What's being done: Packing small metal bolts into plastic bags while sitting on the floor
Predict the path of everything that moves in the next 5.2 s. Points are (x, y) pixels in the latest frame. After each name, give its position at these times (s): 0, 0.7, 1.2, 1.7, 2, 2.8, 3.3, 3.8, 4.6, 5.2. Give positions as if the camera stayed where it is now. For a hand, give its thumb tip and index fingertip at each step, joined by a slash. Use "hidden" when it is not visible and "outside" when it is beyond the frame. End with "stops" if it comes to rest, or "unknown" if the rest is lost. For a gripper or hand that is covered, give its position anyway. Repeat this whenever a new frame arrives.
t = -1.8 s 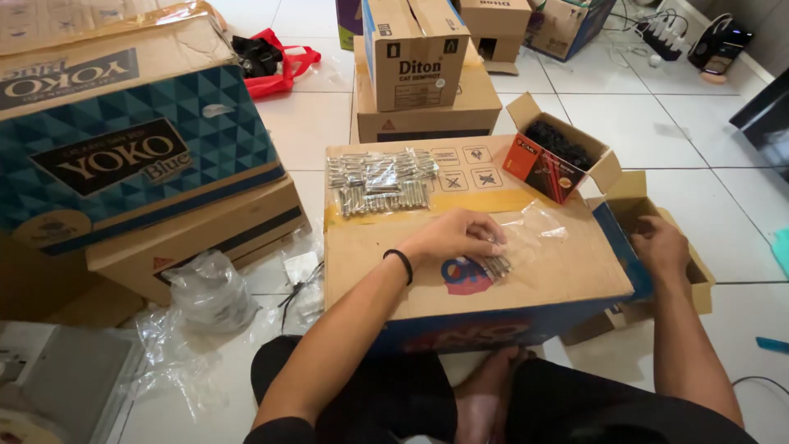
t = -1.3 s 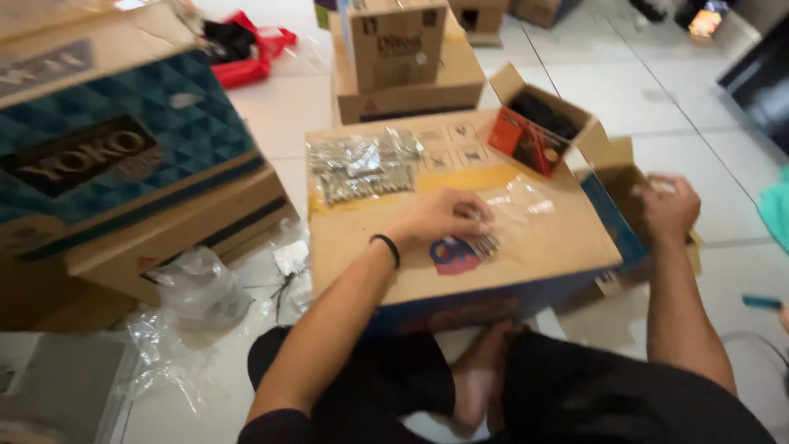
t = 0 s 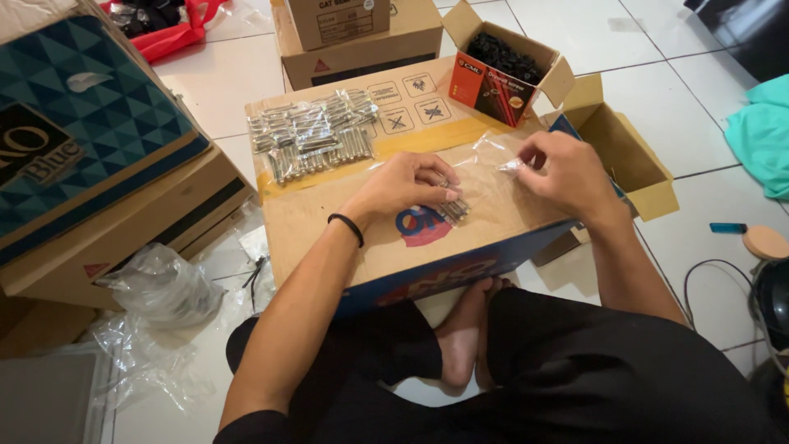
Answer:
small metal bolt: (509, 166) (525, 134) (500, 155) (499, 175) (486, 179) (478, 190) (467, 184) (466, 185) hidden hidden
left hand: (454, 199)/(458, 178) (452, 199)/(457, 179) (453, 199)/(458, 178) (453, 201)/(458, 181) (454, 201)/(458, 181) (454, 190)/(454, 184) (447, 182)/(455, 179) (457, 177)/(458, 177) (460, 185)/(457, 187) (454, 168)/(457, 157)
right hand: (516, 168)/(521, 157) (531, 134)/(535, 125) (504, 159)/(504, 129) (501, 154)/(496, 141) (494, 164)/(479, 148) (488, 184)/(498, 166) (480, 188)/(505, 189) (484, 183)/(475, 171) (485, 179)/(471, 181) (469, 189)/(459, 183)

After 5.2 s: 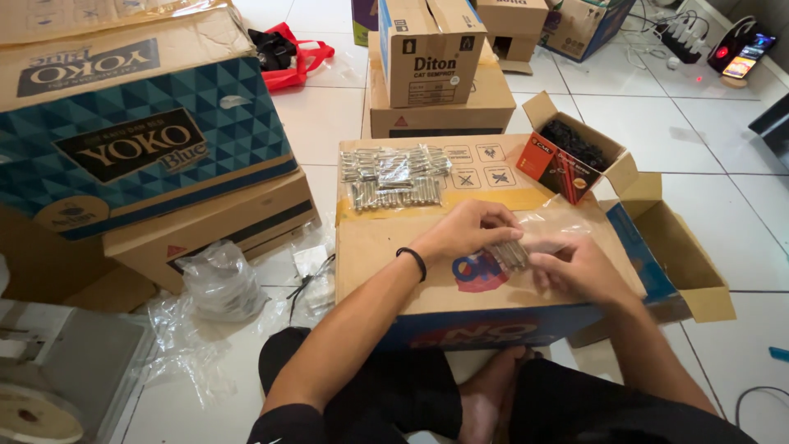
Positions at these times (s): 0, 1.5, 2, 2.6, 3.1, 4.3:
left hand: (519, 236)/(522, 227) (515, 247)/(518, 237) (519, 250)/(522, 238) (515, 243)/(511, 248) (513, 246)/(506, 251) (515, 250)/(507, 255)
right hand: (528, 259)/(518, 251) (512, 272)/(522, 278) (511, 270)/(528, 280) (607, 233)/(601, 225) (644, 259)/(642, 251) (637, 243)/(646, 229)

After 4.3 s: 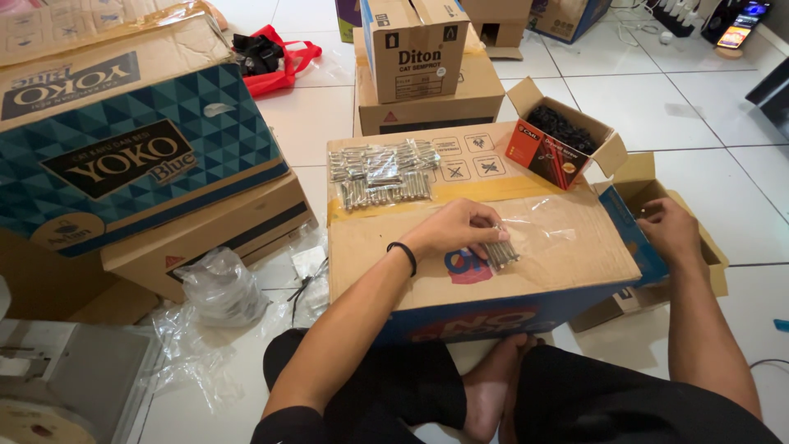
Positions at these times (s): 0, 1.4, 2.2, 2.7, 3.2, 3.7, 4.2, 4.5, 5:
small metal bolt: hidden hidden hidden hidden hidden (601, 207) (548, 238) (529, 240) (523, 242)
right hand: (635, 222)/(644, 208) (637, 219)/(643, 217) (640, 219)/(648, 208) (637, 223)/(641, 217) (647, 211)/(648, 203) (611, 201)/(624, 191) (557, 227)/(561, 214) (550, 228)/(536, 223) (537, 233)/(532, 218)

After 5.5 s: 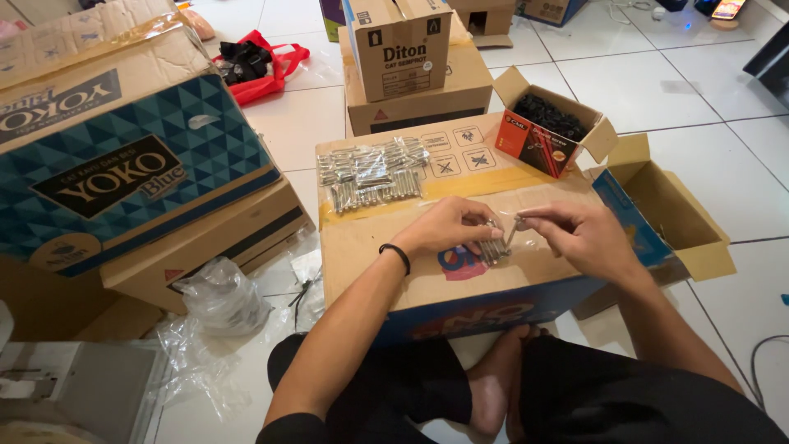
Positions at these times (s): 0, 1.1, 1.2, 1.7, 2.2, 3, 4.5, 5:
clear plastic bag of bolts: (504, 238) (498, 242) (497, 240) (497, 230) (497, 233) (502, 209) (491, 207) (489, 208)
left hand: (498, 237)/(502, 228) (496, 239)/(502, 227) (495, 238)/(500, 227) (495, 225)/(497, 219) (497, 234)/(500, 221) (498, 226)/(497, 216) (498, 210)/(493, 205) (493, 204)/(491, 190)
right hand: (532, 221)/(519, 209) (526, 235)/(513, 229) (518, 238)/(508, 228) (497, 245)/(517, 223) (502, 239)/(511, 211) (509, 214)/(519, 199) (504, 220)/(500, 199) (504, 219)/(505, 196)

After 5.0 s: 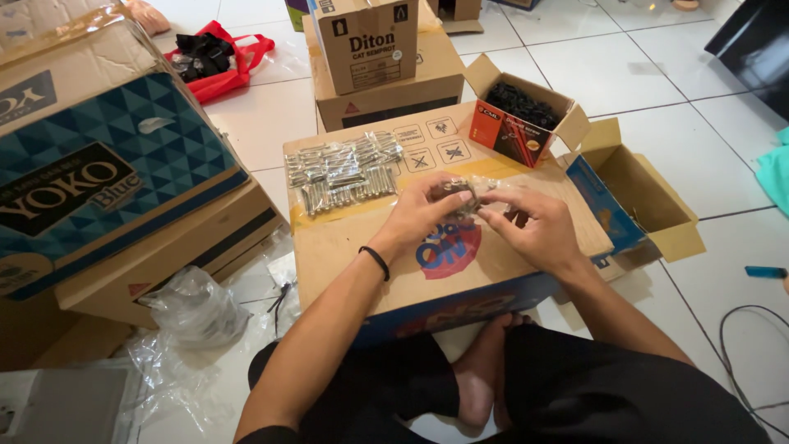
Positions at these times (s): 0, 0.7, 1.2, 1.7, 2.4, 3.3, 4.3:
clear plastic bag of bolts: (467, 201) (468, 197) (461, 196) (460, 199) (468, 210) (465, 217) (464, 215)
left hand: (471, 197)/(468, 183) (479, 205)/(472, 186) (471, 210)/(463, 187) (475, 205)/(465, 192) (471, 212)/(470, 198) (460, 199)/(466, 200) (457, 196)/(461, 201)
right hand: (483, 212)/(482, 189) (481, 214)/(480, 195) (497, 200)/(485, 193) (504, 196)/(482, 190) (618, 189)/(612, 177) (586, 200)/(588, 195) (602, 186)/(601, 181)

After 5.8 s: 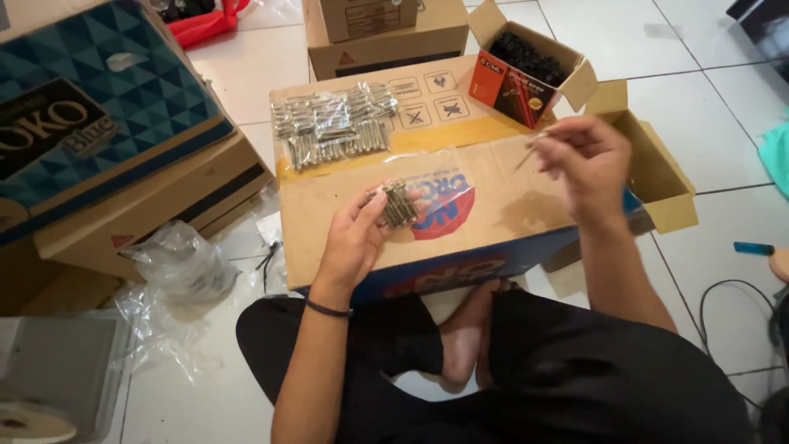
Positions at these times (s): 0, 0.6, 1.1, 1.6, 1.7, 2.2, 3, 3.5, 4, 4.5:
small metal bolt: (526, 155) (494, 185) (503, 169) (482, 155) (474, 154) hidden hidden hidden hidden hidden
left hand: (386, 193)/(399, 178) (383, 197)/(394, 178) (385, 198)/(396, 177) (383, 197)/(396, 176) (385, 197)/(397, 175) (387, 198)/(395, 178) (411, 215)/(399, 185) (413, 217)/(397, 187) (407, 211)/(390, 185) (402, 207)/(390, 189)
right hand: (538, 141)/(552, 127) (498, 182)/(499, 166) (503, 178)/(494, 160) (489, 146)/(508, 120) (477, 144)/(495, 122) (459, 181)/(436, 177) (423, 214)/(419, 200) (424, 210)/(426, 196) (418, 202)/(420, 181) (418, 215)/(413, 203)

